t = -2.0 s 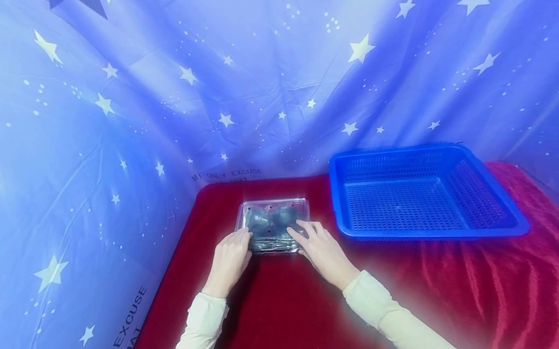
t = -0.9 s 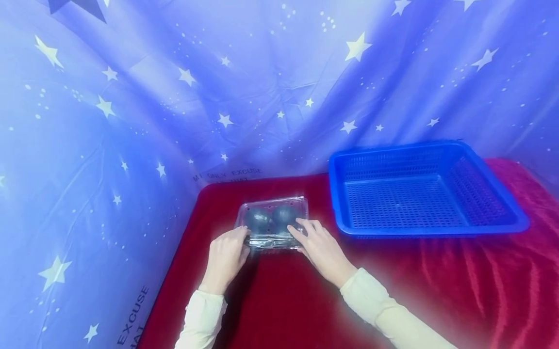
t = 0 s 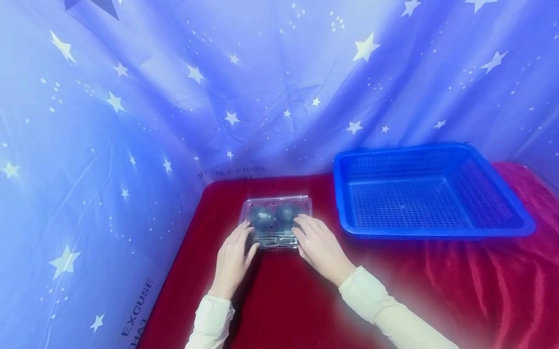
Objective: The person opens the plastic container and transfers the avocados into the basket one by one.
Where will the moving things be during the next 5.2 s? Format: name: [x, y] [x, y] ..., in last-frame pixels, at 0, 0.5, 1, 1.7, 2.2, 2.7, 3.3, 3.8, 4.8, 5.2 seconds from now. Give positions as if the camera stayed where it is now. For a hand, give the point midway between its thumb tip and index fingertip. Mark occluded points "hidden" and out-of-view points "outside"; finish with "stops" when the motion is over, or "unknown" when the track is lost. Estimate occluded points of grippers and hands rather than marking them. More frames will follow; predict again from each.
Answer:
left hand: [263, 236] [264, 237] [263, 236] [262, 235] [256, 230] [251, 224] [246, 211] [242, 205] [241, 198] [241, 196]
right hand: [302, 235] [300, 237] [300, 232] [299, 234] [298, 231] [297, 223] [305, 212] [310, 210] [308, 199] [310, 198]

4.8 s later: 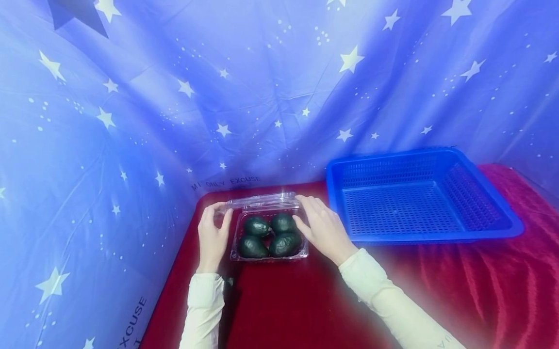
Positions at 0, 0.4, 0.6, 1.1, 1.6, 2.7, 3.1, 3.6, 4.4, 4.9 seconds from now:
left hand: [235, 208] [235, 206] [235, 207] [237, 207] [236, 206] [242, 209] [243, 209] [246, 212] [241, 222] [245, 225]
right hand: [302, 207] [304, 205] [303, 207] [304, 208] [303, 206] [303, 206] [303, 206] [301, 208] [295, 215] [293, 217]

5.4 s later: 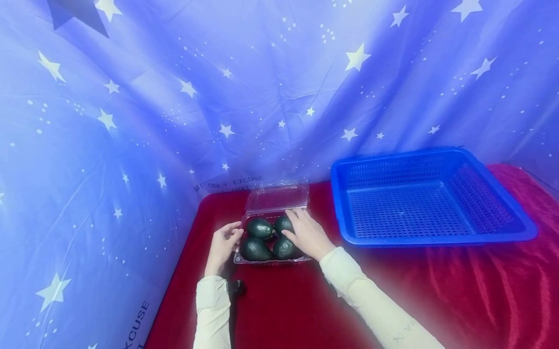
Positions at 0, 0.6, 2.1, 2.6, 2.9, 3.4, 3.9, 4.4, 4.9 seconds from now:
dark green avocado: [286, 226] [284, 226] [283, 223] [282, 220] [284, 218] [292, 213] [308, 206] [325, 201] [344, 197]
right hand: [290, 220] [289, 224] [288, 222] [287, 219] [289, 216] [297, 213] [314, 205] [330, 199] [348, 194]

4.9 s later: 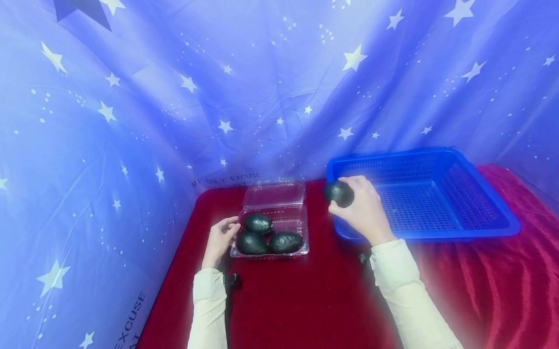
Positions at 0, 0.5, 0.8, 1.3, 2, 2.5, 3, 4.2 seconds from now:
dark green avocado: [339, 194] [348, 195] [352, 198] [354, 202] [357, 208] [361, 206] [366, 204] [366, 204]
right hand: [343, 191] [352, 194] [356, 196] [358, 200] [363, 204] [351, 194] [319, 203] [288, 236]

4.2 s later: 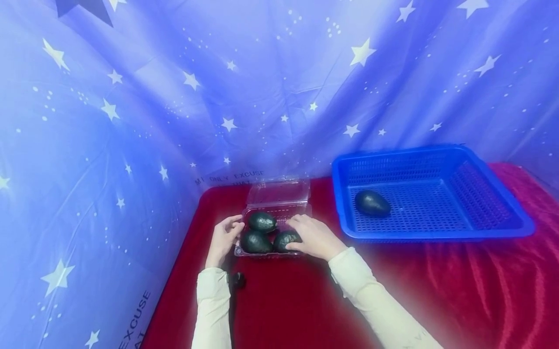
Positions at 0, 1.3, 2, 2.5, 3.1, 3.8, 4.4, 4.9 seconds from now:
dark green avocado: [289, 241] [289, 235] [308, 219] [329, 208] [340, 203] [351, 198] [362, 199] [363, 207]
right hand: [292, 236] [292, 236] [312, 219] [334, 206] [344, 201] [357, 194] [368, 194] [368, 204]

